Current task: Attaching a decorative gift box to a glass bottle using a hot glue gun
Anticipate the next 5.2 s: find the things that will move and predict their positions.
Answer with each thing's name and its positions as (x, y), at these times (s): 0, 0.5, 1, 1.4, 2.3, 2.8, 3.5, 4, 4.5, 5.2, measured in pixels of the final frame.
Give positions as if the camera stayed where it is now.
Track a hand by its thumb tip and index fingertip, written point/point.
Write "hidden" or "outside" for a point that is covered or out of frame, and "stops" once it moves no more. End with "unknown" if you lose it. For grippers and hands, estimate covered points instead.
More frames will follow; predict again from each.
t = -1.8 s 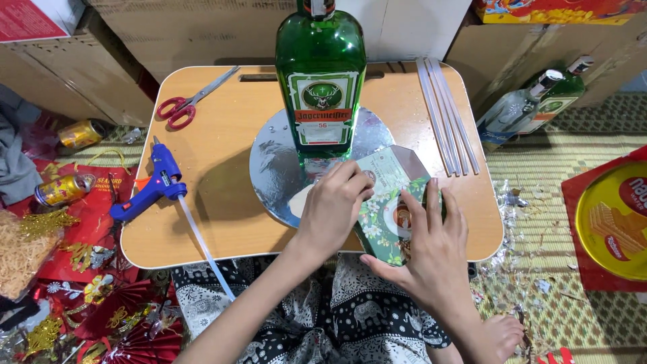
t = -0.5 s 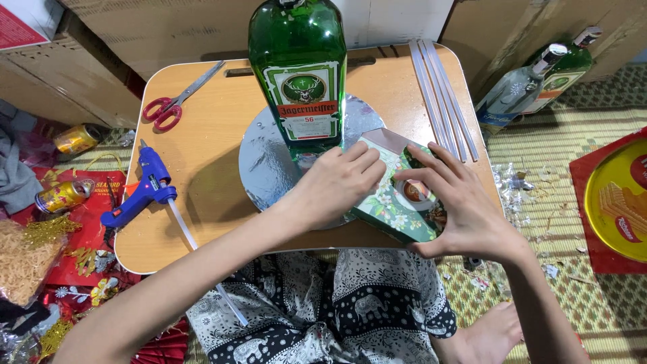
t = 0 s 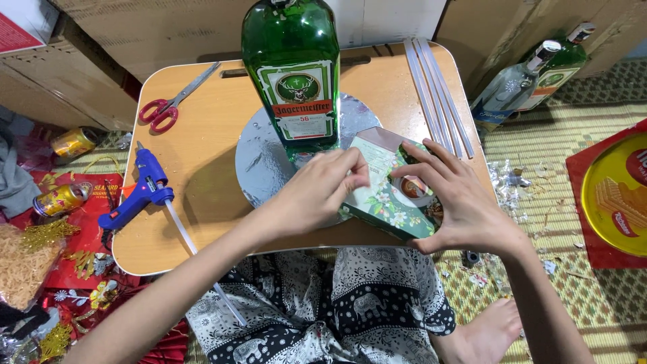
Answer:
left hand: (360, 177)/(357, 183) (391, 236)/(398, 202) (387, 225)/(380, 186) (394, 229)/(375, 190) (393, 227)/(376, 188) (392, 228)/(373, 189) (366, 212)/(369, 178) (363, 207)/(349, 203) (388, 226)/(375, 157) (370, 217)/(370, 161)

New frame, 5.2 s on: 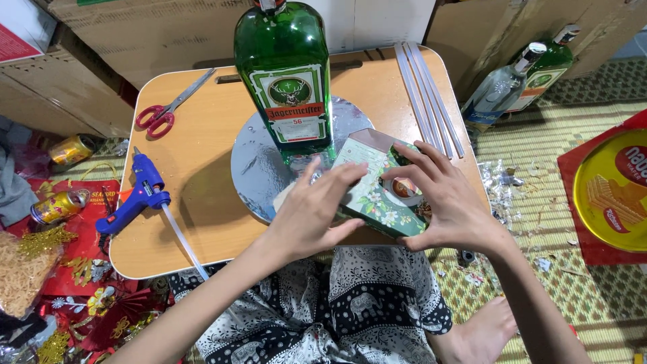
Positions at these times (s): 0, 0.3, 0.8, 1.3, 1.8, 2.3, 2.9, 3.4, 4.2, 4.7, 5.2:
left hand: (363, 218)/(361, 162) (359, 215)/(364, 172) (379, 224)/(365, 176) (381, 225)/(371, 177) (387, 222)/(380, 170) (387, 225)/(382, 163) (382, 227)/(367, 162) (381, 226)/(364, 170) (381, 228)/(365, 169) (380, 227)/(368, 162) (382, 226)/(370, 169)
right hand: (400, 254)/(388, 181) (398, 255)/(386, 181) (392, 253)/(385, 183) (390, 248)/(385, 180) (389, 247)/(385, 182) (390, 251)/(384, 182) (388, 252)/(381, 181) (393, 253)/(382, 182) (389, 250)/(383, 182) stops

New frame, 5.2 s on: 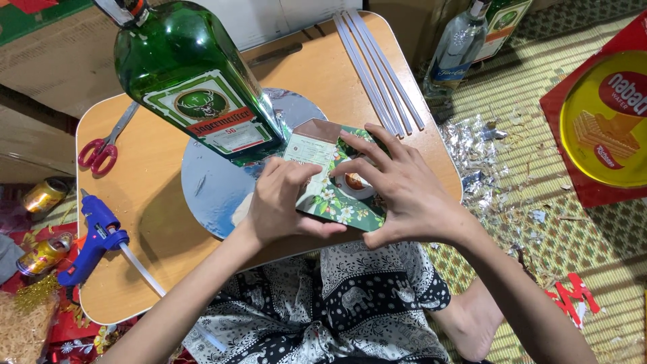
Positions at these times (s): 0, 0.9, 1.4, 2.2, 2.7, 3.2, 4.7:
green floral octagonal gift box: (336, 175) (335, 175) (337, 177) (331, 175) (332, 174) (331, 175) (330, 198)
left hand: (347, 225)/(318, 170) (307, 182)/(304, 175) (313, 174)/(310, 169) (236, 178)/(230, 199) (273, 231)/(280, 203) (306, 220)/(281, 234) (273, 249)/(271, 183)
right hand: (353, 251)/(338, 178) (353, 245)/(337, 177) (360, 244)/(338, 178) (360, 239)/(336, 177) (350, 257)/(336, 175) (348, 253)/(338, 174) (370, 217)/(413, 128)

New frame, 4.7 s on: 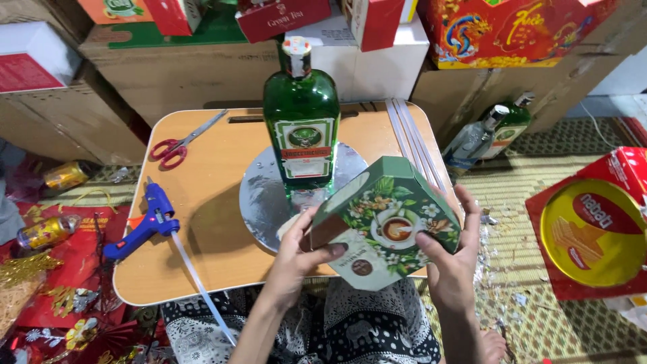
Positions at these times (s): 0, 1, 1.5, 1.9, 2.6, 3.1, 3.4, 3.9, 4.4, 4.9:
green floral octagonal gift box: (386, 222) (393, 163) (391, 112) (390, 123) (394, 119) stops
blue hot glue gun: (155, 215) (168, 207) (172, 206) (171, 207) (164, 208) (171, 206) (177, 210) (171, 211) (146, 202) (175, 192)
left hand: (336, 252)/(334, 203) (152, 230)/(134, 204) (164, 234)/(155, 193) (162, 229)/(143, 187) (151, 225)/(143, 227) (158, 242)/(150, 209) (159, 235)/(153, 214) (154, 244)/(151, 215) (146, 241)/(150, 205) (155, 217)/(199, 200)
right hand: (418, 243)/(458, 186) (410, 196)/(425, 164) (414, 137)/(424, 103) (414, 152)/(424, 122) (419, 151)/(428, 123) (417, 152)/(427, 123) (418, 152)/(429, 121) (421, 151)/(432, 121) stops

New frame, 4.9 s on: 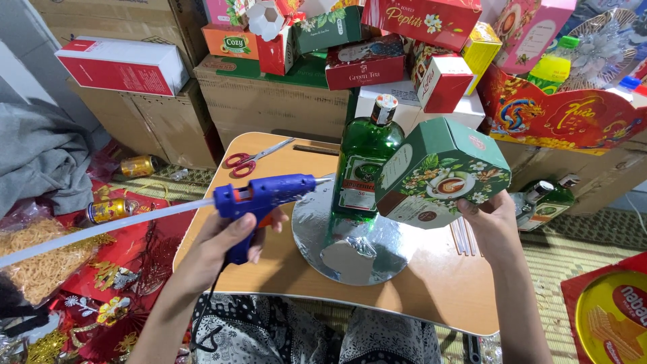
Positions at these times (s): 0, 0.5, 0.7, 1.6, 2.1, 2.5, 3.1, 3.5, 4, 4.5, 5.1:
green floral octagonal gift box: (442, 173) (443, 175) (441, 175) (486, 164) (446, 117) (442, 116) (452, 117) (441, 115) (480, 127) (438, 182) (473, 177)
blue hot glue gun: (258, 198) (324, 170) (334, 164) (330, 166) (336, 167) (333, 167) (341, 172) (342, 173) (339, 169) (341, 165) (334, 168)
left hand: (250, 214)/(276, 209) (328, 181)/(329, 209) (337, 177)/(336, 205) (332, 182)/(336, 203) (340, 183)/(329, 210) (338, 176)/(335, 204) (344, 182)/(341, 212) (346, 184)/(338, 217) (340, 179)/(338, 207) (342, 178)/(343, 203) (338, 178)/(336, 209)
right hand: (460, 202)/(471, 179) (458, 203)/(467, 181) (456, 201)/(466, 179) (505, 196)/(496, 178) (451, 142)/(476, 121) (448, 136)/(464, 117) (461, 138)/(481, 115) (445, 134)/(461, 111) (492, 153)/(507, 139) (457, 210)/(461, 185) (493, 203)/(497, 179)

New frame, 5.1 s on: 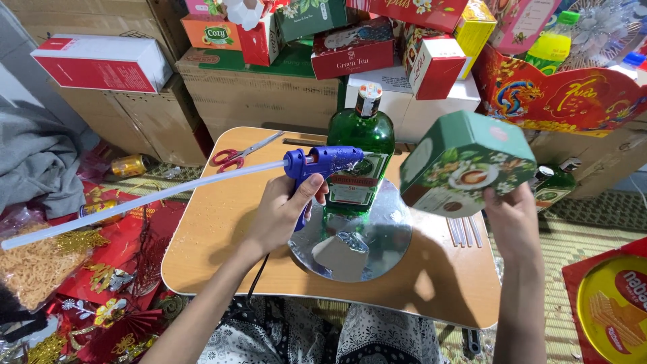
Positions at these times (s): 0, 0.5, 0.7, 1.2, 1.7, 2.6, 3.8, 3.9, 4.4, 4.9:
green floral octagonal gift box: (467, 165) (442, 144) (455, 130) (456, 127) (458, 120) (453, 130) (440, 137) (440, 139) (437, 141) (434, 145)
blue hot glue gun: (317, 163) (320, 162) (320, 164) (325, 161) (326, 161) (328, 162) (353, 139) (353, 140) (346, 136) (397, 99)
left hand: (321, 174)/(322, 205) (323, 173)/(322, 204) (326, 174)/(323, 207) (328, 171)/(327, 204) (332, 171)/(329, 203) (335, 169)/(327, 204) (362, 148)/(344, 182) (359, 148)/(342, 182) (353, 146)/(339, 175) (400, 114)/(360, 122)
right hand: (488, 191)/(492, 166) (461, 158)/(472, 129) (473, 145)/(478, 123) (475, 148)/(476, 132) (476, 144)/(479, 130) (453, 155)/(472, 125) (434, 164)/(460, 140) (435, 166)/(458, 144) (434, 167)/(452, 147) (439, 166)/(437, 148)

